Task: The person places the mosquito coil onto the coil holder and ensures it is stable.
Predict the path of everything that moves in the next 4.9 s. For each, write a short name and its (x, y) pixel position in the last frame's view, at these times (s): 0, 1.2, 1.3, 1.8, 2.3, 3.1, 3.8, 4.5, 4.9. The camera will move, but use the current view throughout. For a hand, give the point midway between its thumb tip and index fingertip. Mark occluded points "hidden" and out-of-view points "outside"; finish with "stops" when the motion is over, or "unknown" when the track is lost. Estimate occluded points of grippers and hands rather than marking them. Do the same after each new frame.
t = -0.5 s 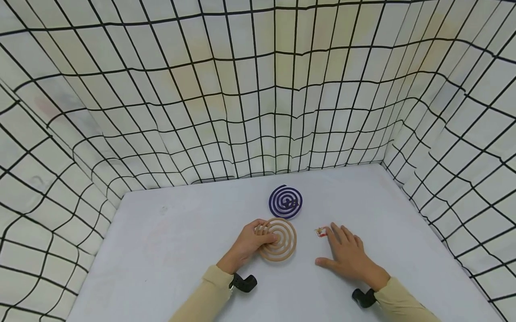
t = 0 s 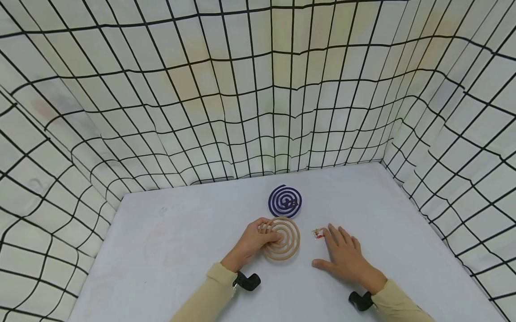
beige spiral mosquito coil: (281, 239) (289, 239) (290, 238) (295, 238) (300, 237) (305, 236) stops
small metal coil holder: (319, 233) (318, 235) (317, 236) (315, 237) (315, 237) (312, 237) stops
left hand: (269, 231) (277, 230) (278, 230) (284, 230) (288, 228) (293, 228) stops

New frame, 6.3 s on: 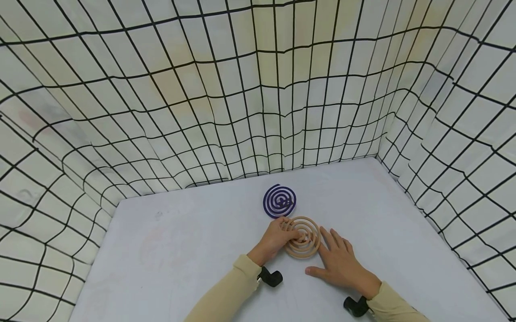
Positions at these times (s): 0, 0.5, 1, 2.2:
left hand: (289, 230) (288, 229) (288, 230) (280, 224)

